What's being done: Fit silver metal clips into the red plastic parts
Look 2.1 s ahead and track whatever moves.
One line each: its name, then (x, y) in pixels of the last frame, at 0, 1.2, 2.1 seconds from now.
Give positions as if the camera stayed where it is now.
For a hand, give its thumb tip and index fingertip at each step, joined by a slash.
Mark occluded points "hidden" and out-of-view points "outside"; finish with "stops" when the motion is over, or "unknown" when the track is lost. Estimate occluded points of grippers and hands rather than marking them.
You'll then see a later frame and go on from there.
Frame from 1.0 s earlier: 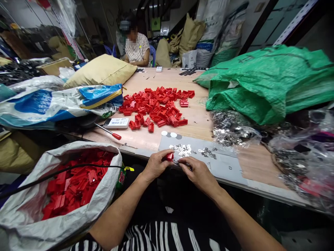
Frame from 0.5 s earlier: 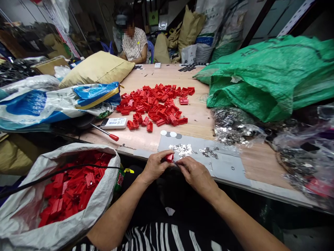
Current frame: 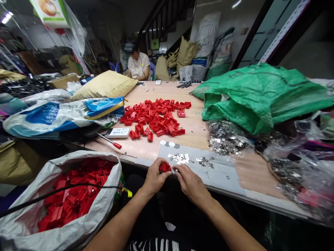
red plastic part: (165, 167) (162, 171) (158, 177)
small silver metal clip: (173, 170) (171, 169) (167, 172)
left hand: (170, 171)/(168, 163) (158, 165)/(163, 165) (154, 170)/(157, 171)
right hand: (178, 172)/(173, 168) (171, 173)/(165, 164) (168, 173)/(163, 168)

